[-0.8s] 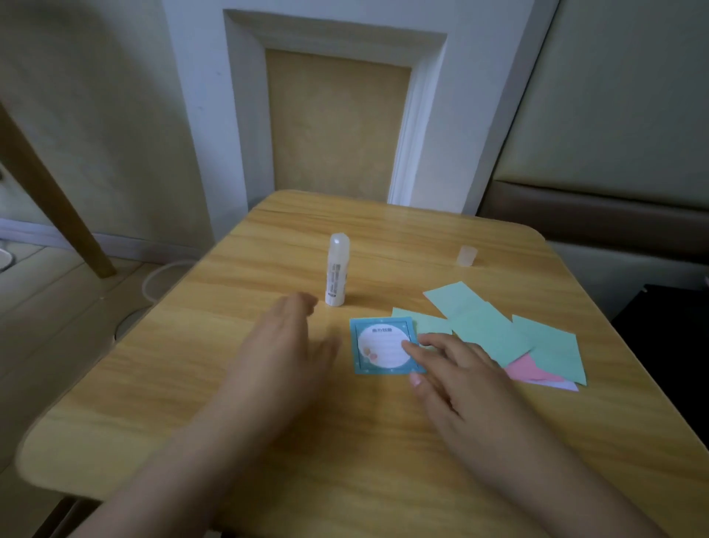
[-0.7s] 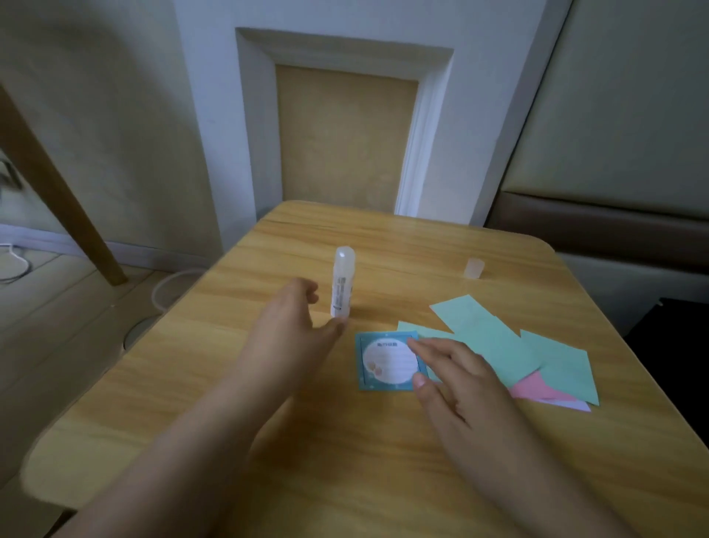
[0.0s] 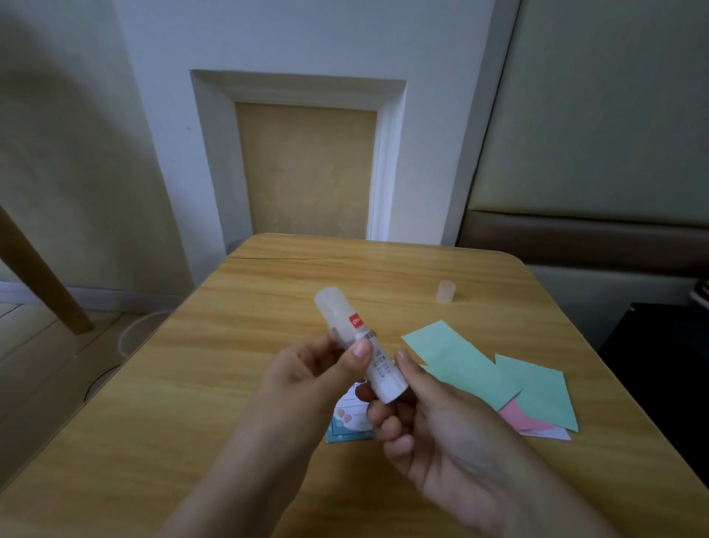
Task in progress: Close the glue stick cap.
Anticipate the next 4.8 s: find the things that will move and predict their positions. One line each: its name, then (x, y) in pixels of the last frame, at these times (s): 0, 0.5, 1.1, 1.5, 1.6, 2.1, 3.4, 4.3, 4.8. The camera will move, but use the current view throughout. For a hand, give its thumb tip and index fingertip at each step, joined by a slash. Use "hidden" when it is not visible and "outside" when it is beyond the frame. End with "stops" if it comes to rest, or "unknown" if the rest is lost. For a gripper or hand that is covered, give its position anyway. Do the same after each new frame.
white glue stick tube: (360, 344) (369, 350) (363, 349) (370, 352) (367, 350) (363, 349) (365, 351) (377, 355) (376, 355)
left hand: (372, 351)/(388, 358) (392, 343)/(393, 367) (377, 349)/(381, 358) (393, 357)/(389, 369) (386, 351)/(386, 363) (373, 344)/(375, 358) (390, 348)/(381, 365) stops
right hand: (390, 345)/(353, 396) (390, 387)/(403, 364) (391, 389)/(401, 375) (413, 356)/(381, 397) (387, 376)/(385, 387) (414, 358)/(376, 392) (412, 372)/(384, 397) (379, 417)/(402, 368) (395, 412)/(412, 387)

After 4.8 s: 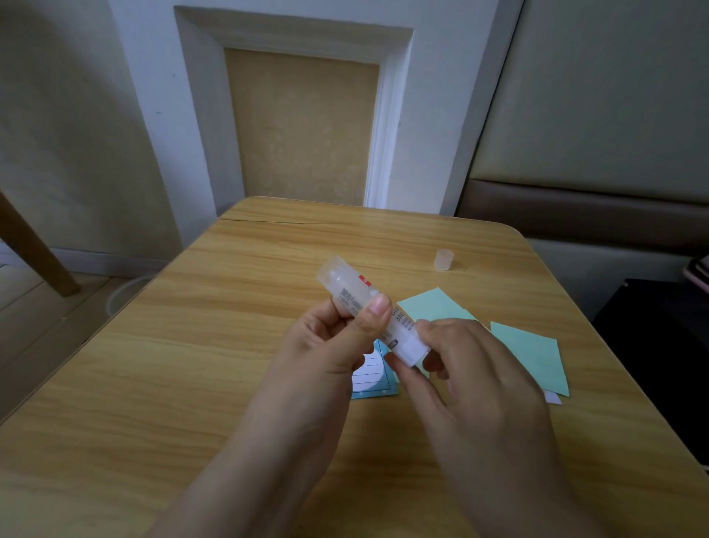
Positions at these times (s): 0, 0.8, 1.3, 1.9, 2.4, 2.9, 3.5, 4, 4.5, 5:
white glue stick tube: (373, 312) (371, 313) (329, 310) (336, 291) (362, 362) (363, 398) (422, 448) (415, 390) (384, 265) (359, 276)
translucent glue stick cap: (443, 260) (443, 260) (443, 260) (409, 271) (439, 355) (429, 395) (485, 449) (472, 378) (399, 232) (365, 248)
left hand: (386, 304)/(392, 315) (394, 304)/(388, 318) (352, 310)/(355, 311) (362, 297)/(366, 282) (376, 387)/(377, 365) (387, 418)/(368, 406) (458, 465)/(421, 448) (426, 402)/(403, 404) (331, 341)/(322, 332) (328, 332)/(324, 320)
right hand: (390, 371)/(409, 345) (381, 364)/(406, 344) (439, 271)/(463, 239) (398, 281)/(385, 248) (414, 385)/(420, 340) (432, 445)/(415, 380) (464, 320)/(489, 388) (478, 287)/(429, 380) (369, 253)/(382, 263) (343, 271)/(358, 251)

